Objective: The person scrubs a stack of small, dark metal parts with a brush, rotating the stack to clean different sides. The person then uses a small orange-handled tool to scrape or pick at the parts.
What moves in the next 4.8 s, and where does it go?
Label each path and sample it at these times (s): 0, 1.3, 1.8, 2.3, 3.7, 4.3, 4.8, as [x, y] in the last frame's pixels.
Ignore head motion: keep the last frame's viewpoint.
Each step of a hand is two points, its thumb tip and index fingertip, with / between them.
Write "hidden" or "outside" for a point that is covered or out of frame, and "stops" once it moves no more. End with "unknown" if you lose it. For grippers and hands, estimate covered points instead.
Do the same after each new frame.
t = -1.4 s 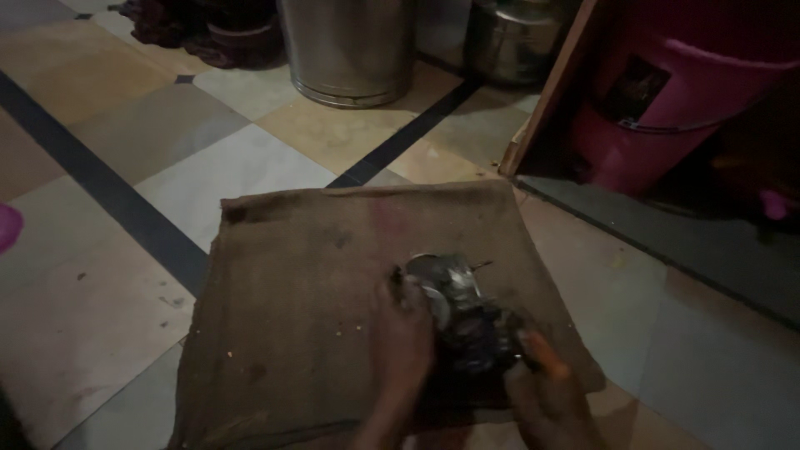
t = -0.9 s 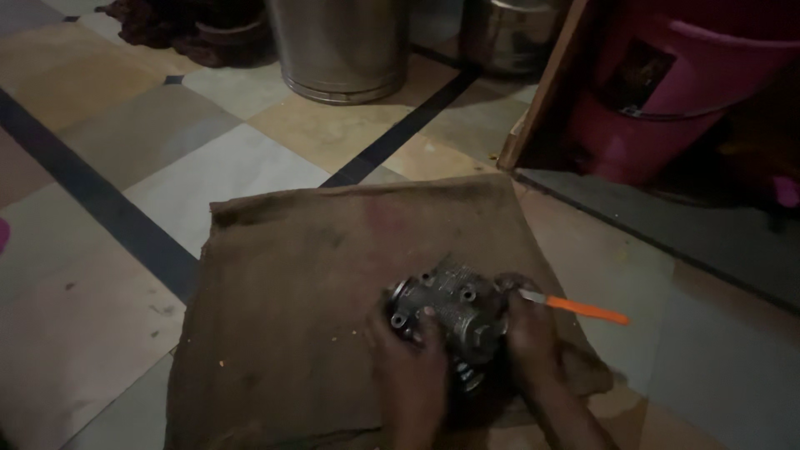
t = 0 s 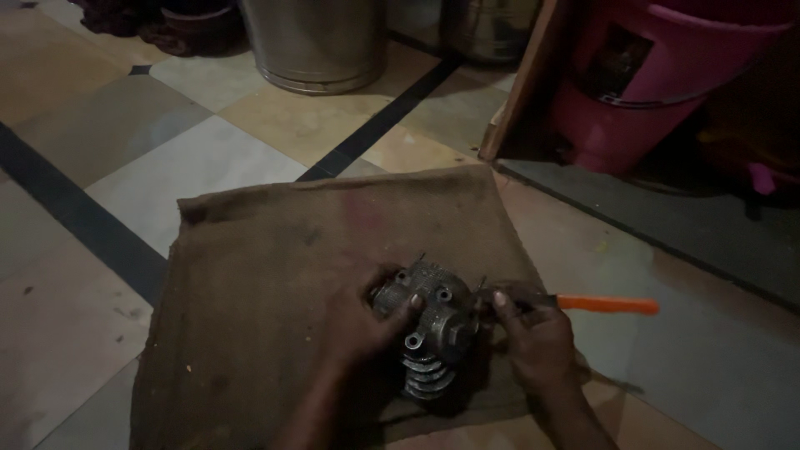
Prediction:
orange-handled knife: [572, 302] [560, 291] [545, 311] [550, 306] [538, 312] [529, 324] [538, 322]
right hand: [495, 293]/[492, 292] [493, 293]/[490, 307] [473, 300]/[474, 305] [483, 296]/[486, 302] [530, 329]/[532, 329] [569, 314]/[578, 319] [502, 309]/[499, 298]

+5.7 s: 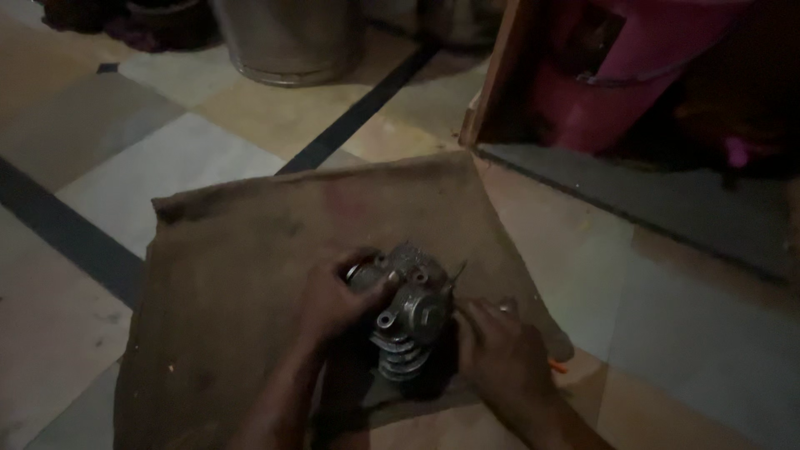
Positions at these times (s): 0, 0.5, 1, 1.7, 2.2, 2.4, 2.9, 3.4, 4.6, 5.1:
dark finned metal cylinder head: [402, 309] [404, 307] [402, 309] [404, 307] [404, 314] [406, 314] [402, 318] [402, 319] [397, 314] [386, 323]
orange-handled knife: [510, 341] [510, 337] [511, 340] [515, 330] [516, 317] [518, 308] [523, 289] [546, 318] [536, 312] [536, 312]
small dark brush: [508, 332] [508, 332] [508, 332] [508, 332] [508, 332] [508, 332] [508, 332] hidden [453, 295] [444, 315]
left hand: [395, 283]/[377, 255] [395, 281]/[379, 254] [394, 283]/[377, 255] [393, 282]/[378, 255] [394, 286]/[380, 257] [396, 288]/[383, 259] [396, 296]/[384, 259] [393, 296]/[385, 259] [389, 294]/[379, 259] [376, 294]/[378, 262]
right hand: [460, 311]/[459, 295] [461, 310]/[465, 306] [463, 318]/[460, 298] [466, 308]/[465, 295] [474, 287]/[470, 274] [464, 284]/[472, 278] [505, 275]/[506, 275] [489, 293]/[507, 289] [447, 292]/[454, 286] [423, 295]/[420, 286]

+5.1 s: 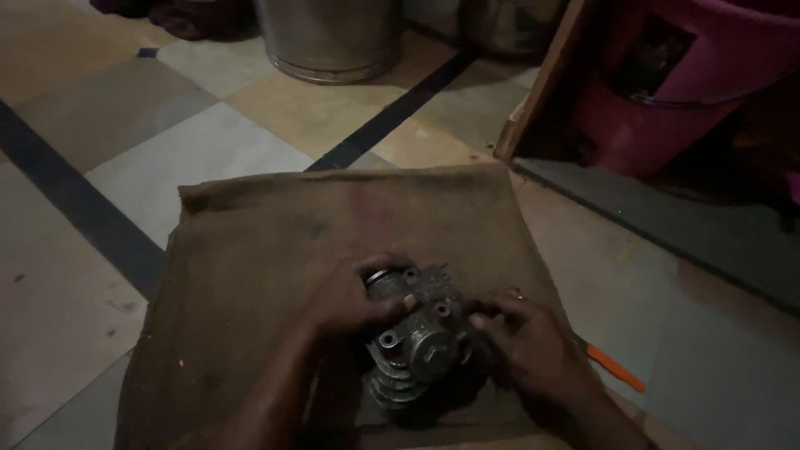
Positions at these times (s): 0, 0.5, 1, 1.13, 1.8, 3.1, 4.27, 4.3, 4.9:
orange-handled knife: [584, 346] [584, 346] [584, 346] [584, 346] [584, 346] [584, 346] hidden hidden [561, 295]
small dark brush: [482, 337] [474, 302] [478, 296] [481, 320] [488, 316] [489, 337] [547, 398] [553, 426] [553, 426]
left hand: [407, 306]/[410, 271] [413, 313]/[412, 271] [411, 313]/[416, 270] [411, 312]/[415, 272] [413, 305]/[414, 269] [414, 305]/[414, 269] [414, 291]/[413, 258] [413, 289]/[412, 257] [410, 282]/[413, 263]
right hand: [458, 312]/[454, 301] [456, 283]/[468, 306] [464, 285]/[458, 303] [462, 301]/[457, 298] [462, 298]/[477, 301] [452, 302]/[509, 286] [551, 340]/[575, 339] [557, 342]/[583, 337] [513, 296]/[496, 278]

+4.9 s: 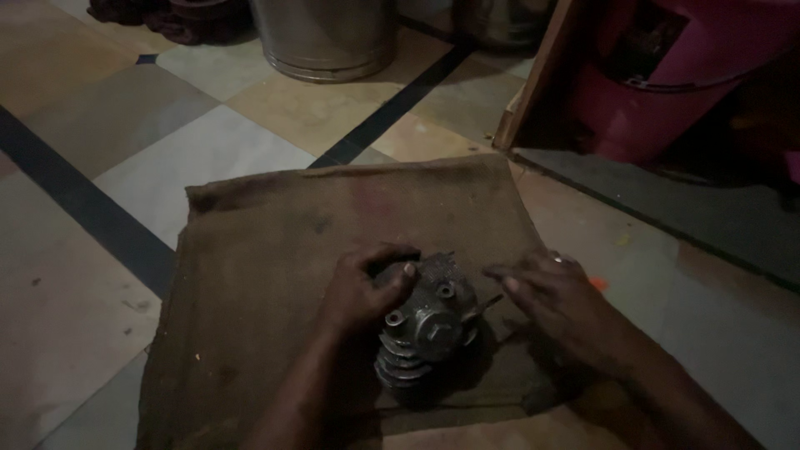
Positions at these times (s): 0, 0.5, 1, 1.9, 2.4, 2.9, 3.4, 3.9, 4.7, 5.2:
orange-handled knife: [556, 279] [533, 264] [551, 276] [535, 265] [543, 274] [540, 283] [535, 269] [543, 283] [531, 274] [539, 286]
right hand: [511, 283]/[494, 267] [490, 284]/[476, 270] [495, 294]/[481, 282] [487, 286]/[476, 273] [494, 290]/[481, 280] [490, 287]/[484, 279] [494, 294]/[479, 277] [494, 301]/[481, 284] [487, 298]/[476, 285] [484, 301]/[477, 290]

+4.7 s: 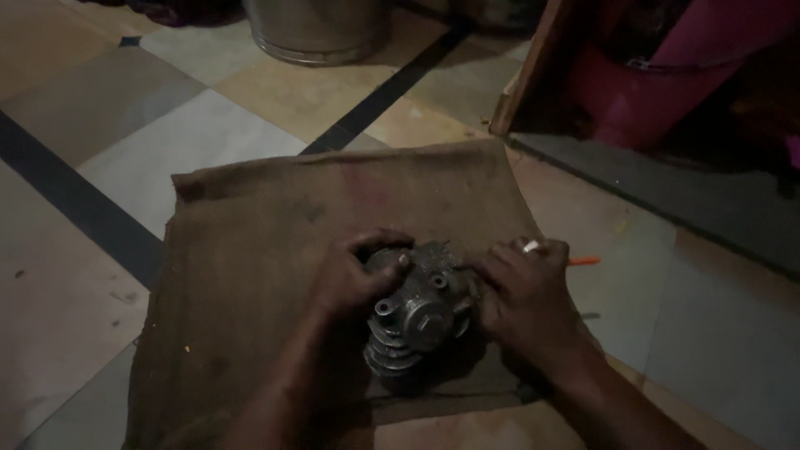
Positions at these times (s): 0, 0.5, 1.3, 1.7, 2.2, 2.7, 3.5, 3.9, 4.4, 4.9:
orange-handled knife: [530, 265] [538, 277] [537, 274] [542, 278] [535, 266] [538, 262] [540, 286] [544, 288] [549, 298] [546, 278]
right hand: [484, 290]/[473, 276] [481, 292]/[474, 281] [489, 293]/[476, 270] [488, 289]/[482, 277] [481, 287]/[476, 273] [491, 284]/[473, 267] [473, 282]/[471, 275] stops

